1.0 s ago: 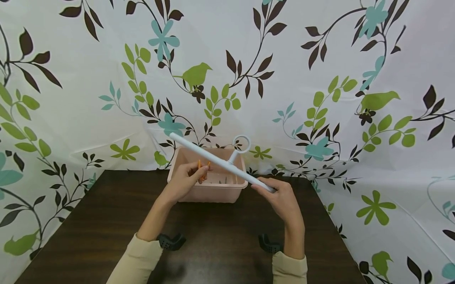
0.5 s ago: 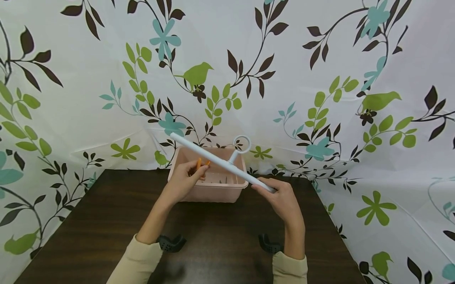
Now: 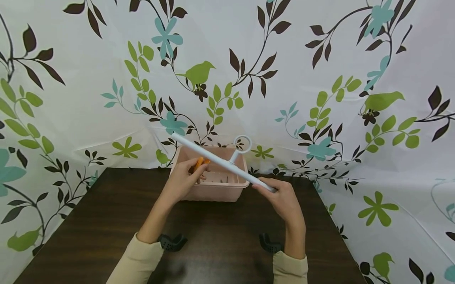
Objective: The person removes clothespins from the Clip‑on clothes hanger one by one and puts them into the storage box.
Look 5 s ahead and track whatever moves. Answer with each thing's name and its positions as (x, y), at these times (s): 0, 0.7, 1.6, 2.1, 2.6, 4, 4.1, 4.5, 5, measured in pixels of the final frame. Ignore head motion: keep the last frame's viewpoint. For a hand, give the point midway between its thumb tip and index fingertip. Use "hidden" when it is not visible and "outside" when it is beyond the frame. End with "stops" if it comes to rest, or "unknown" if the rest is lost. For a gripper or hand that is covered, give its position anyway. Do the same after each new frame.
left hand: (205, 167) (201, 164) (198, 162) (201, 168) (203, 172) (201, 165) (200, 164) (197, 162) (186, 152)

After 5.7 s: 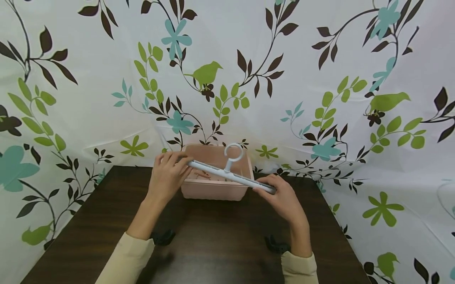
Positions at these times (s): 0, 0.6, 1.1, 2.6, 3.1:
light blue clip-on clothes hanger: (226, 174) (216, 197) (218, 213) (211, 222) (211, 223)
left hand: (189, 164) (176, 193) (180, 213) (176, 227) (176, 228)
right hand: (253, 189) (247, 210) (248, 224) (236, 228) (236, 230)

